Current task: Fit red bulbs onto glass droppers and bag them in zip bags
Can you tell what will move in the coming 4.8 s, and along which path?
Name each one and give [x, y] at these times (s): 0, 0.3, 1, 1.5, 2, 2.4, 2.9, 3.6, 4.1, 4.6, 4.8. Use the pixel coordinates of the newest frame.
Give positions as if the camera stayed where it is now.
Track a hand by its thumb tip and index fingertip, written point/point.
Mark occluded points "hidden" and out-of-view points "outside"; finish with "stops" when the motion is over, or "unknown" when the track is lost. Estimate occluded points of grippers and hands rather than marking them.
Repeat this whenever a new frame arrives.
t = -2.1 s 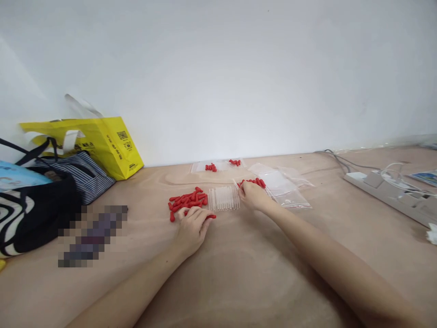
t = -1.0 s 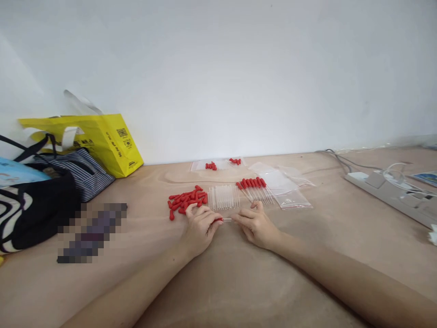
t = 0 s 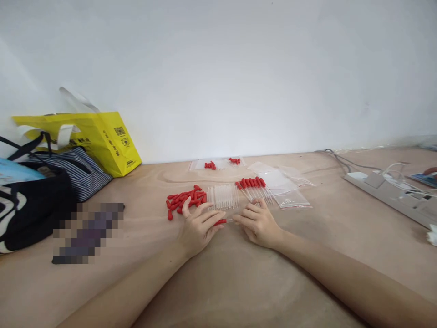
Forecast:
red rubber bulb: [220, 222] [219, 224] [218, 224] [239, 185] stops
glass dropper tube: [231, 220] [230, 223] [230, 222] hidden hidden hidden [244, 195] stops
red rubber bulb: hidden hidden hidden hidden hidden [182, 199] [180, 201] [190, 206] [220, 221] stops
glass dropper tube: hidden hidden hidden hidden hidden hidden [236, 201] [238, 212] [233, 216] [229, 219] [228, 221]
left hand: [222, 223]/[227, 217] [225, 224]/[226, 225] [223, 222]/[223, 223] [213, 215]/[212, 202] [198, 213]/[198, 205] [184, 214]/[187, 209] [175, 208]/[189, 208] [189, 210]/[196, 209] [221, 222]/[223, 222] [220, 220]/[221, 222] [220, 222]/[221, 225]
right hand: [240, 221]/[234, 222] [242, 223]/[233, 224] [235, 223]/[231, 222] [243, 190]/[245, 195] [240, 191]/[242, 193] [240, 195]/[241, 192] [241, 208]/[244, 209] [247, 218]/[248, 220] [244, 220]/[236, 219] [242, 222]/[230, 219] [245, 222]/[229, 220]

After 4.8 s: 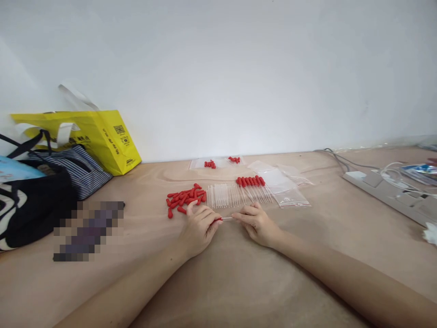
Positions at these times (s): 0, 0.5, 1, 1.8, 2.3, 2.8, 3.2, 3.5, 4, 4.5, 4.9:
red rubber bulb: [217, 220] [219, 223] [221, 220] [220, 223] [221, 223] [237, 183] stops
glass dropper tube: [228, 219] [229, 221] [230, 219] [229, 222] [229, 223] [241, 191] hidden hidden hidden hidden [240, 195]
red rubber bulb: hidden hidden hidden hidden hidden hidden hidden hidden [190, 201] [192, 199] [216, 221]
glass dropper tube: hidden hidden hidden hidden hidden hidden hidden hidden hidden [243, 196] [238, 219]
left hand: [220, 220]/[221, 223] [221, 222]/[223, 226] [222, 221]/[225, 218] [222, 222]/[226, 224] [224, 223]/[226, 217] [213, 217]/[214, 204] [213, 217]/[215, 208] [207, 213]/[207, 206] [193, 204]/[193, 200] [194, 201]/[196, 200] [215, 223]/[220, 220]
right hand: [244, 220]/[229, 218] [243, 220]/[232, 222] [236, 219]/[232, 221] [234, 222]/[231, 224] [234, 223]/[232, 224] [243, 189]/[244, 187] [239, 187]/[240, 190] [243, 188]/[244, 194] [245, 195]/[243, 194] [244, 198]/[249, 203] [247, 220]/[249, 219]

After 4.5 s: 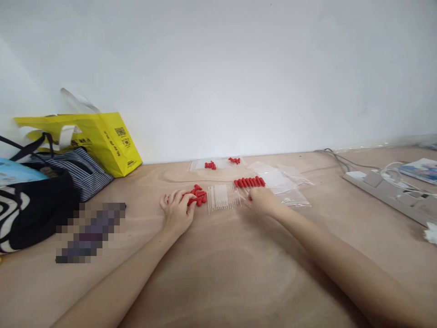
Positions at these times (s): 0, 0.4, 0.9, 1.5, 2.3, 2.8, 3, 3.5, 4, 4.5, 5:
red rubber bulb: [193, 200] [218, 222] [219, 220] [219, 216] [224, 222] [225, 223] [221, 220] [219, 216] [218, 219] [240, 186] [237, 184]
glass dropper tube: [243, 197] [238, 220] [235, 218] [229, 217] [230, 222] [231, 224] [229, 221] [230, 217] [230, 220] [243, 194] hidden
left hand: [194, 202]/[196, 201] [216, 224]/[221, 221] [220, 219]/[222, 221] [218, 218]/[224, 216] [222, 222]/[225, 226] [224, 224]/[227, 228] [223, 223]/[224, 217] [222, 218]/[223, 221] [221, 219]/[222, 220] [211, 213]/[211, 203] [210, 212]/[210, 208]
right hand: [245, 199]/[249, 203] [247, 220]/[250, 219] [241, 216]/[243, 217] [237, 218]/[234, 219] [236, 222]/[234, 226] [232, 223]/[231, 228] [233, 220]/[232, 223] [233, 219]/[232, 223] [234, 222]/[232, 223] [245, 193]/[245, 193] [239, 192]/[240, 194]

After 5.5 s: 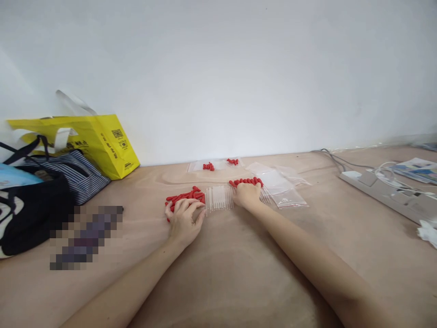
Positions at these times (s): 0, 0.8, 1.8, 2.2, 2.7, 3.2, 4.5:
red rubber bulb: hidden [187, 204] [216, 227] [220, 229] [215, 220] [219, 224] [219, 223]
glass dropper tube: hidden [244, 197] [233, 224] [235, 219] [229, 220] [228, 224] [231, 221]
left hand: [203, 210]/[204, 208] [194, 205]/[191, 202] [207, 227]/[208, 228] [219, 230]/[223, 228] [217, 221]/[218, 222] [220, 224]/[224, 225] [223, 224]/[224, 213]
right hand: [238, 194]/[239, 194] [241, 197]/[245, 199] [243, 231]/[246, 224] [246, 218]/[247, 219] [241, 222]/[230, 219] [238, 226]/[231, 224] [236, 222]/[233, 223]

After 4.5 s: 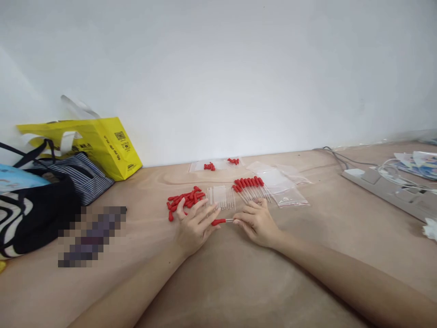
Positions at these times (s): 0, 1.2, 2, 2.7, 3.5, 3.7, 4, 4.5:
red rubber bulb: [218, 222] [218, 228] [236, 187] stops
glass dropper tube: [231, 220] [230, 225] [241, 195] hidden hidden hidden [241, 198] [241, 198]
red rubber bulb: hidden [181, 212] [182, 213] [182, 213] [193, 213] [207, 221] [224, 225] [222, 216]
glass dropper tube: hidden hidden hidden hidden [230, 193] [234, 188] [240, 209] [236, 213]
left hand: [222, 224]/[223, 212] [225, 228]/[226, 229] [213, 220]/[214, 210] [194, 213]/[189, 206] [192, 214]/[194, 213] [208, 222]/[208, 221] [225, 226]/[226, 225] [222, 219]/[225, 218]
right hand: [236, 221]/[233, 222] [234, 225]/[231, 226] [243, 193]/[243, 197] [239, 190]/[243, 191] [233, 193]/[236, 194] [235, 191]/[239, 193] [247, 214]/[240, 212] [246, 217]/[237, 215]

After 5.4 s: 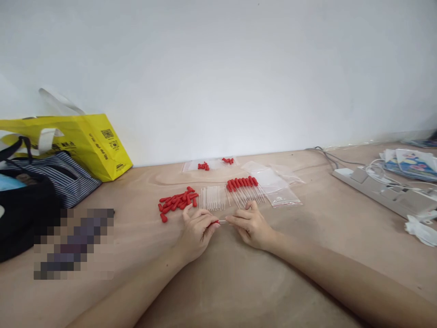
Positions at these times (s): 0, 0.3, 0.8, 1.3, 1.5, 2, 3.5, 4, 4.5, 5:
red rubber bulb: [215, 222] [218, 225] [215, 223] [208, 222] [208, 222] [229, 186] [225, 188] stops
glass dropper tube: [224, 221] [226, 224] [224, 222] [221, 220] [220, 219] [233, 196] hidden hidden [231, 200] [231, 200]
red rubber bulb: hidden hidden hidden hidden hidden hidden [180, 193] [183, 192] [209, 226] [211, 226]
glass dropper tube: hidden hidden hidden hidden hidden hidden hidden [229, 197] [231, 218] [226, 222]
left hand: [217, 223]/[219, 226] [218, 225]/[221, 227] [217, 223]/[218, 223] [212, 223]/[215, 223] [212, 222]/[215, 222] [194, 213]/[193, 203] [187, 189]/[182, 194] [185, 188]/[182, 194] [212, 227]/[211, 225] [210, 227]/[213, 226]
right hand: [236, 223]/[225, 222] [238, 224]/[226, 225] [230, 222]/[223, 221] [231, 220]/[225, 221] [229, 219]/[225, 220] [233, 194]/[234, 199] [226, 188]/[231, 194] [226, 186]/[233, 194] [241, 223]/[247, 224] [233, 221]/[236, 220]

